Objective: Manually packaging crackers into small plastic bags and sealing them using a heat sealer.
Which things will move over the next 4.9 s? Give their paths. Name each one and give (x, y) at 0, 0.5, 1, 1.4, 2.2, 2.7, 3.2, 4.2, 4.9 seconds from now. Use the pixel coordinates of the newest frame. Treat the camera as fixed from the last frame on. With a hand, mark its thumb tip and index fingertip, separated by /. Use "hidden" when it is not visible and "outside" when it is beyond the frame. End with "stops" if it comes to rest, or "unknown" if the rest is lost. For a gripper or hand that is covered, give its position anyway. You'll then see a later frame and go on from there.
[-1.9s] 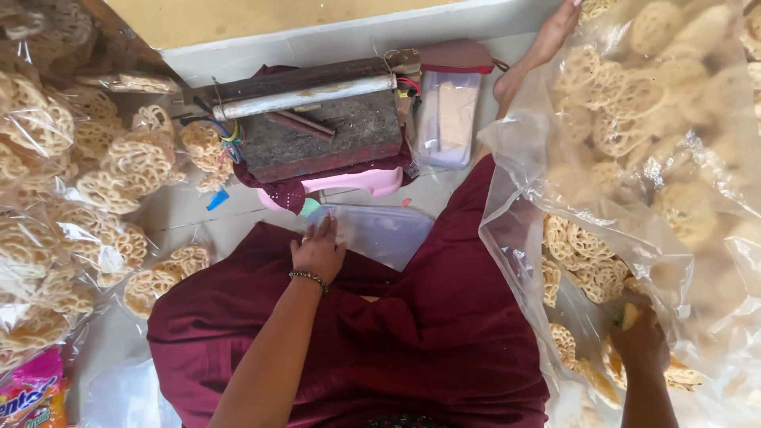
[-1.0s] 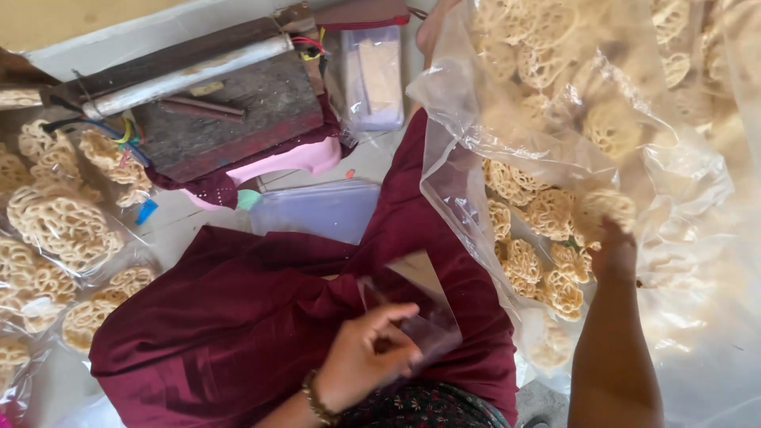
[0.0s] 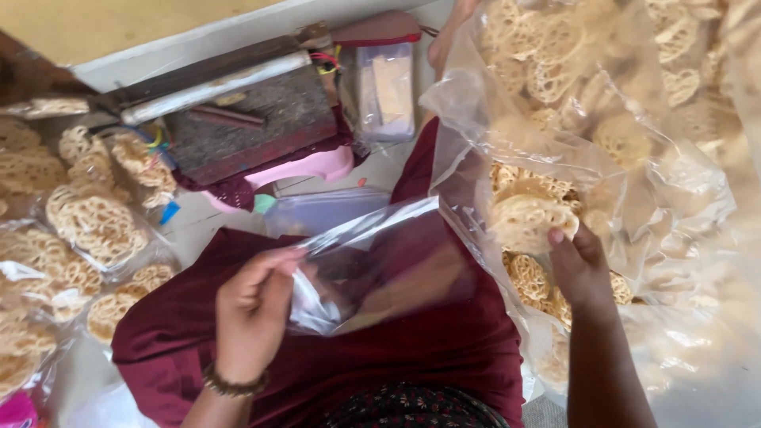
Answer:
small clear plastic bag: (380, 267) (338, 259) (326, 269) (291, 259) (358, 305) (388, 308) (364, 294) (374, 299) (363, 301)
pair of round lattice crackers: (531, 221) (401, 254) (356, 265) (365, 246) (360, 314) (397, 312) (373, 309) (381, 312) (368, 313)
round lattice cracker: hidden hidden hidden hidden hidden hidden hidden (542, 248) (568, 252)
left hand: (298, 271)/(304, 255) (318, 305)/(321, 297) (303, 292)/(313, 274) (339, 293)/(347, 266) (364, 307)/(348, 234) (400, 346)/(377, 284) (373, 324)/(365, 295) (382, 324)/(376, 291) (371, 326)/(366, 292)
right hand: (557, 235)/(544, 221) (428, 297)/(413, 267) (361, 303)/(361, 281) (366, 276)/(378, 255) (379, 299)/(373, 277) (416, 289)/(408, 279) (528, 282)/(534, 249) (543, 250)/(567, 245) (573, 249)/(574, 252)

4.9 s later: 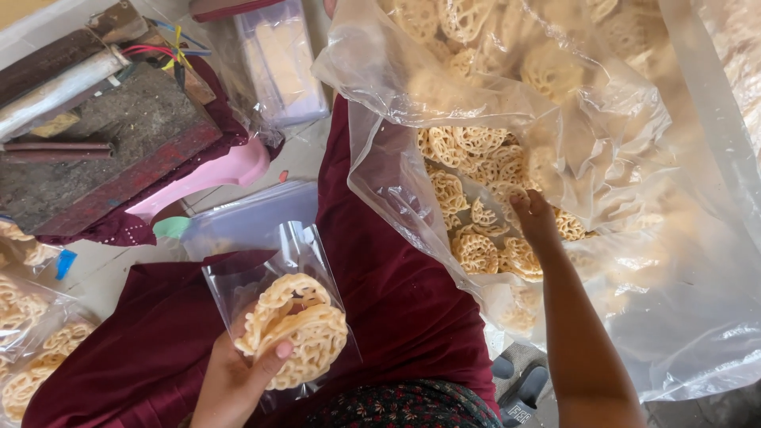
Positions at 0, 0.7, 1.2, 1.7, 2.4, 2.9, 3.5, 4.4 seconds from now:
small clear plastic bag: (285, 321) (321, 362) (269, 384) (249, 369) (254, 321) (220, 297) (134, 182) (144, 331)
pair of round lattice crackers: (295, 332) (320, 378) (273, 405) (251, 383) (251, 322) (220, 296) (145, 192) (143, 337)
round lattice cracker: (509, 202) (314, 349) (271, 370) (251, 358) (252, 315) (217, 291) (108, 157) (141, 316)
left hand: (296, 348)/(292, 307) (329, 385)/(337, 322) (260, 354)/(291, 317) (220, 385)/(240, 332) (203, 347)/(187, 355) (160, 327)/(157, 320) outside/(12, 153) (84, 348)/(69, 340)
right hand: (513, 198)/(516, 200) (349, 335)/(341, 324) (289, 353)/(294, 358) (310, 327)/(292, 306) (326, 293)/(324, 296) (283, 274)/(279, 275) (121, 76)/(133, 81) (182, 254)/(179, 260)

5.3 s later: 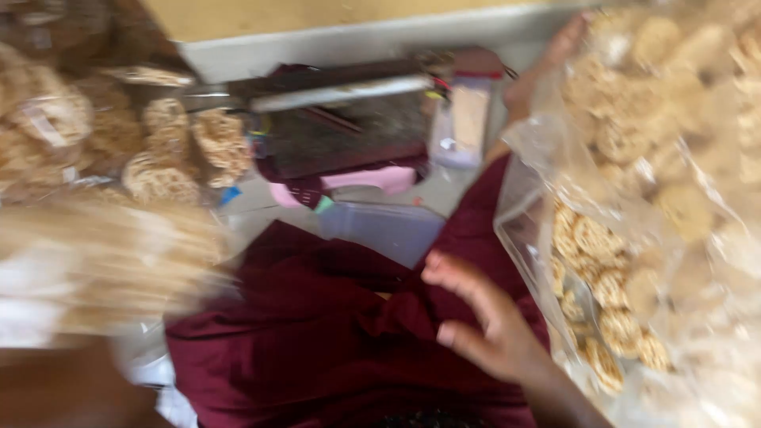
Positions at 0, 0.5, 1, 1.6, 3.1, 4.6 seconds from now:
small clear plastic bag: hidden (374, 227) (380, 230) (475, 375) (373, 309) (428, 355)
pair of round lattice crackers: hidden hidden (577, 260) (574, 263) (470, 284) (429, 381)
right hand: (447, 330)/(441, 268) (640, 324)/(651, 324) (567, 290)/(591, 252) (578, 262)/(590, 258) (487, 308)/(492, 286) (450, 361)/(443, 356)

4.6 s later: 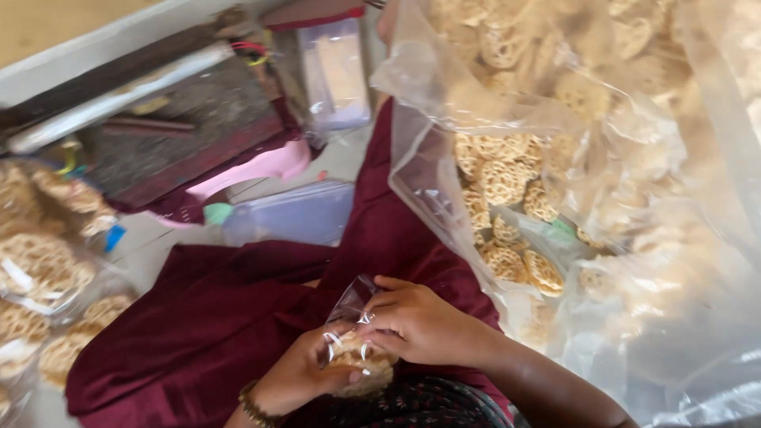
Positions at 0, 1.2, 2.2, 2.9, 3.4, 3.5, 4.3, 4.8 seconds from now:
small clear plastic bag: (357, 335) (321, 290) (368, 260) (344, 252) (349, 262) (349, 270) (341, 286) (322, 296)
pair of round lattice crackers: (360, 361) (332, 312) (339, 280) (322, 274) (322, 283) (329, 286) (338, 314) (323, 321)
round lattice cracker: hidden (498, 232) (456, 233) (390, 256) (378, 255) (365, 264) (350, 290) (328, 295)
left hand: (356, 380)/(367, 340) (328, 337)/(323, 284) (334, 309)/(325, 259) (306, 306)/(296, 261) (313, 311)/(309, 259) (317, 312)/(317, 259) (340, 317)/(339, 280) (285, 305)/(306, 263)
right hand: (369, 338)/(362, 335) (495, 247)/(497, 217) (431, 260)/(443, 207) (408, 253)/(395, 246) (411, 244)/(381, 236) (405, 258)/(376, 243) (383, 252)/(355, 226) (378, 252)/(358, 256)

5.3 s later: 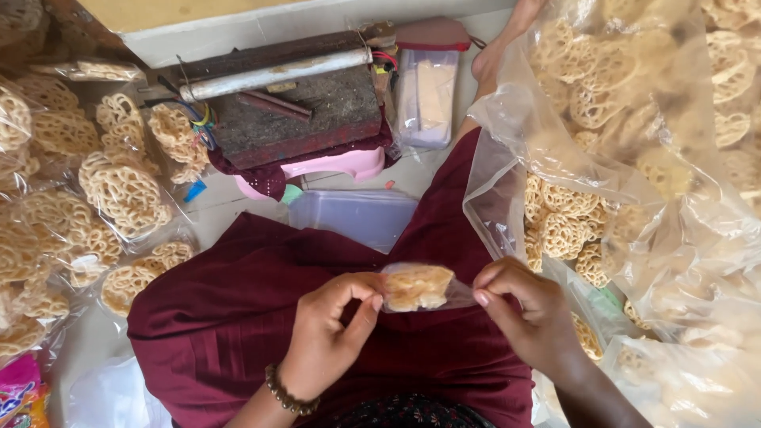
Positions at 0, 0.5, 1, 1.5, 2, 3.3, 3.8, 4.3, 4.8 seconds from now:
small clear plastic bag: (422, 288) (399, 273) (322, 133) (326, 130) (316, 173) outside hidden hidden hidden
pair of round lattice crackers: (416, 289) (395, 274) (324, 149) (329, 148) (311, 179) outside hidden hidden hidden
round lattice cracker: (420, 283) (399, 269) (321, 119) (322, 112) (317, 168) outside hidden hidden hidden
small clear plastic bag: hidden hidden hidden hidden hidden hidden hidden (354, 208) (435, 298)
left hand: (382, 302)/(379, 300) (356, 276)/(359, 260) (269, 92)/(271, 103) (266, 84)/(269, 83) (296, 172)/(294, 166) outside (314, 232)/(303, 222) (340, 221)/(331, 202) (421, 349)/(426, 294)
right hand: (479, 296)/(487, 303) (448, 289)/(450, 285) (374, 70)/(373, 70) (365, 60)/(366, 65) (352, 141)/(354, 110) (425, 300)/(432, 232) (556, 319)/(573, 295) (588, 261)/(630, 250) (599, 245)/(597, 236)

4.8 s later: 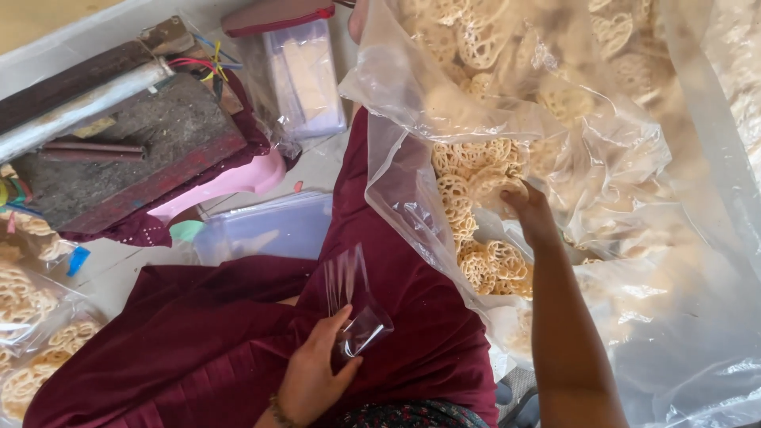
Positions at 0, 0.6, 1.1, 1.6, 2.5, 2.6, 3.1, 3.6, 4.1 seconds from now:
small clear plastic bag: (354, 303) (316, 325) (378, 326) (415, 337) (372, 341) (358, 330) (274, 308) (263, 401) (252, 296)
round lattice cracker: hidden hidden hidden hidden (505, 186) (509, 184) (476, 205) (405, 248) (299, 312)
left hand: (353, 359)/(344, 303) (308, 364)/(305, 324) (391, 389)/(402, 359) (383, 353)/(389, 324) (304, 315)/(313, 300) (284, 325)/(289, 313) (191, 334)/(187, 318) (232, 355)/(222, 345) (289, 335)/(289, 295)
right hand: (508, 194)/(507, 184) (533, 179)/(531, 177) (536, 201)/(544, 200) (540, 206)/(543, 190) (512, 193)/(517, 167) (519, 190)/(521, 180) (509, 221)/(509, 208) (290, 66)/(277, 46) (313, 312)/(275, 285)

